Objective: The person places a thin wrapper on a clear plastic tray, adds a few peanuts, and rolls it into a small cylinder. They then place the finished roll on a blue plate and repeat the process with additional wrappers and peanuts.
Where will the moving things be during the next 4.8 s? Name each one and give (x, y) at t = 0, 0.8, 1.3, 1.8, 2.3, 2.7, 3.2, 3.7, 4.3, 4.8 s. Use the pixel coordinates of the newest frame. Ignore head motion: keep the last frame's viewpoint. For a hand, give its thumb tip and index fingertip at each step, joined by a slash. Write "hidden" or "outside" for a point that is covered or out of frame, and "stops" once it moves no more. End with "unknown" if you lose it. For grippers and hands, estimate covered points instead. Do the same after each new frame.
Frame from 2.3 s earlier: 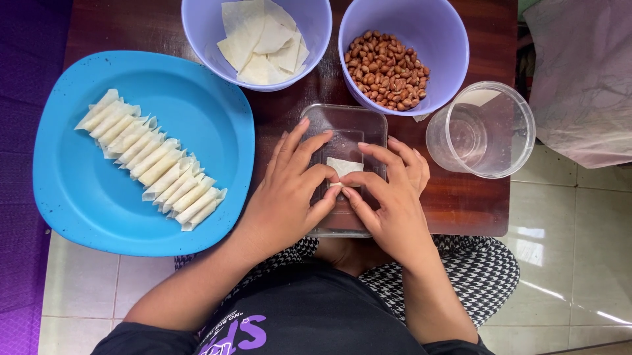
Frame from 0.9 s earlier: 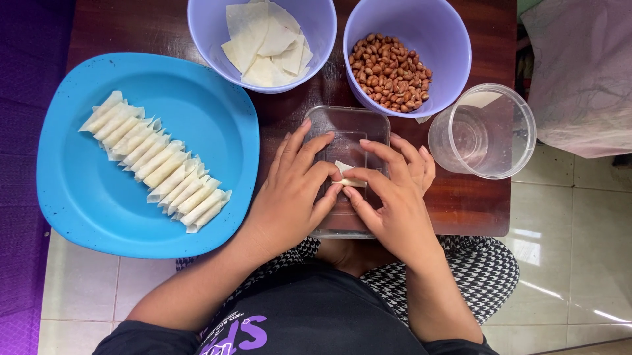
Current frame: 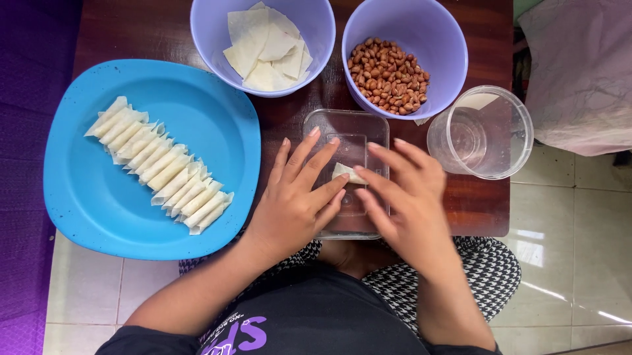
thin white wrapper roll: (349, 175) (351, 175) (344, 175) (346, 175) (351, 175) (355, 187) (355, 185) (349, 182) (350, 181) (353, 187)
right hand: (360, 190)/(354, 173) (442, 170)/(430, 144) (358, 182)/(351, 176) (348, 192)/(342, 173) (346, 187)/(349, 175) (347, 193)/(353, 189) (348, 190)/(352, 188) (351, 185)/(348, 179) (352, 184)/(350, 178) (350, 190)/(349, 187)

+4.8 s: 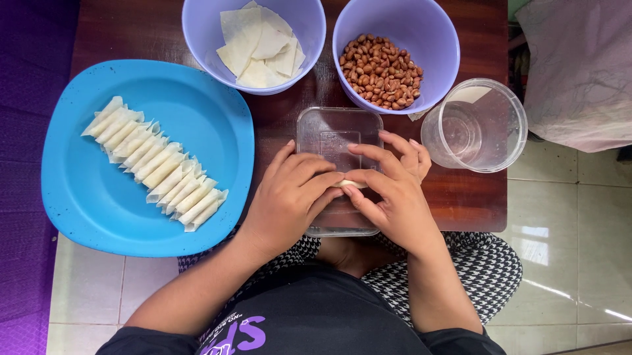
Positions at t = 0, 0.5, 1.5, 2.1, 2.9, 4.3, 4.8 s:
thin white wrapper roll: (348, 183) (340, 182) (292, 243) (183, 231) (135, 153) hidden hidden
left hand: (341, 186)/(340, 178) (340, 187)/(338, 176) (287, 251)/(283, 246) (189, 238)/(177, 231) (128, 160)/(132, 158) (119, 111)/(110, 100) (245, 46)/(232, 46)
right hand: (345, 187)/(344, 184) (346, 188)/(342, 172) (307, 250)/(292, 232) (199, 235)/(188, 222) (138, 144)/(134, 147) (253, 43)/(237, 35) (255, 58)/(251, 59)

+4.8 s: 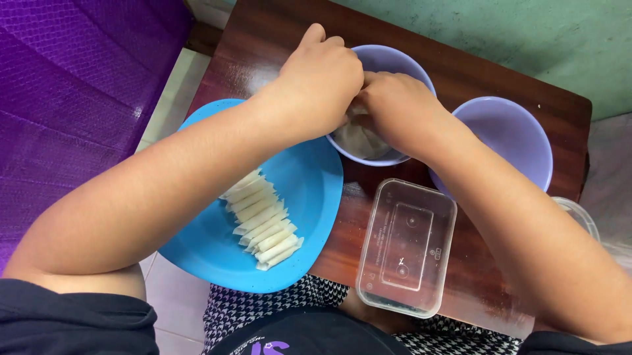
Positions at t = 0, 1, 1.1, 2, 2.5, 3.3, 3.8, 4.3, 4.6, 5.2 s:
thin white triangular wrapper: hidden (380, 112) (396, 132) (448, 291) (416, 242) (420, 238) (440, 245) stops
left hand: (345, 105)/(335, 104) (372, 132)/(390, 104) (387, 157)/(420, 128) (421, 265)/(441, 265) (412, 259)/(414, 232) (415, 272)/(418, 244) (482, 248)/(511, 199) (453, 155)/(441, 168) (444, 141)/(464, 151) (431, 137)/(442, 154)
right hand: (354, 120)/(349, 119) (397, 104)/(399, 103) (429, 127)/(428, 124) (466, 304)/(468, 303) (426, 269)/(430, 250) (417, 275)/(417, 259) (543, 248)/(562, 204) (467, 173)/(463, 162) (503, 180)/(493, 156) (528, 178)/(500, 165)

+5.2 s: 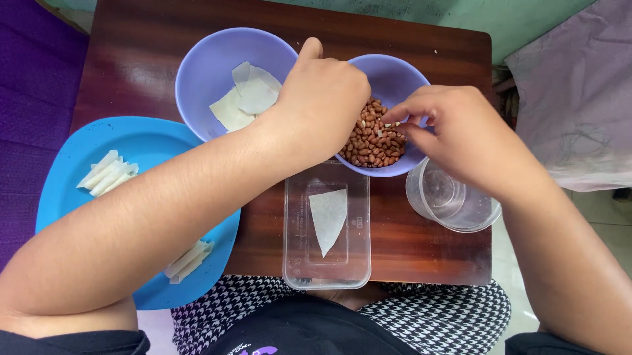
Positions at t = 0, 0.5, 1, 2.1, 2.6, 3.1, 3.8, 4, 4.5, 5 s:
a few peanuts: hidden hidden hidden hidden (395, 201) hidden hidden hidden hidden (323, 240)
left hand: (324, 108)/(337, 123) (337, 100)/(345, 114) (340, 109)/(341, 118) (342, 104)/(336, 114) (299, 234)/(282, 220) (308, 264)/(316, 251) (314, 231)/(318, 216) (314, 230)/(317, 217) (318, 233)/(316, 215) (318, 235)/(323, 226)
right hand: (413, 128)/(386, 121) (404, 121)/(376, 108) (382, 162)/(359, 103) (377, 101)/(374, 113) (394, 201)/(392, 188) (329, 248)/(326, 240) (323, 245)/(319, 242) (323, 246)/(320, 244) (324, 246)/(322, 242) (321, 244)/(323, 236)

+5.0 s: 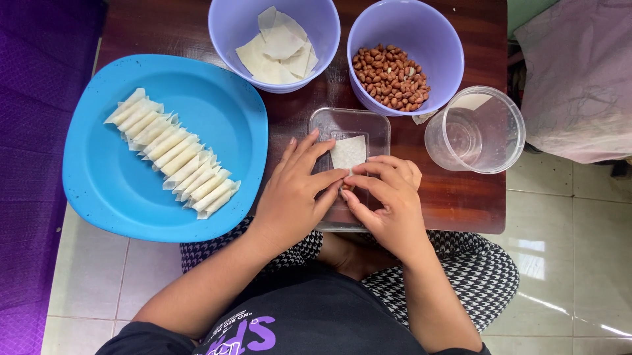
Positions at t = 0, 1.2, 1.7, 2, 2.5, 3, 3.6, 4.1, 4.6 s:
thin white triangular wrapper: (349, 156) (347, 158) (347, 157) (348, 160) (348, 162) (348, 162) (348, 164) (347, 165) (352, 171)
left hand: (340, 183)/(345, 175) (345, 191)/(340, 188) (343, 191)/(338, 188) (343, 190)/(336, 189) (342, 192)/(338, 194) (341, 190)/(343, 185) (339, 193)/(340, 184) stops

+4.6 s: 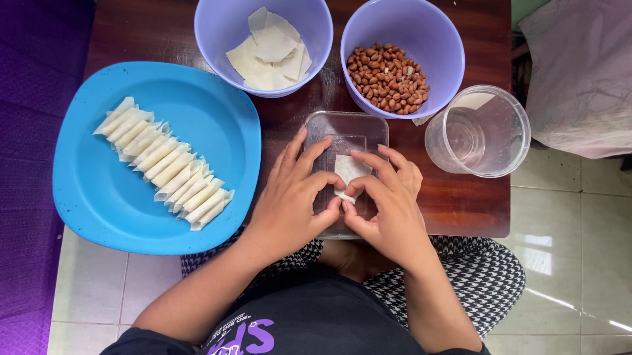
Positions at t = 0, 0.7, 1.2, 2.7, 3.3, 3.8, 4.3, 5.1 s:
thin white triangular wrapper: (351, 175) (347, 175) (346, 174) (346, 174) (355, 201) (357, 201) (358, 194) (342, 168)
left hand: (336, 203)/(337, 191) (336, 205)/(335, 196) (337, 205)/(335, 196) (335, 195)/(333, 187) (343, 207)/(349, 199) (343, 202)/(344, 200) (341, 200)/(331, 198) (333, 188)/(335, 177)
right hand: (344, 204)/(350, 197) (346, 200)/(347, 195) (347, 198)/(348, 196) (345, 196)/(345, 186) (370, 197)/(380, 190) (375, 193)/(387, 188) (383, 184)/(392, 178) (363, 183)/(354, 167)

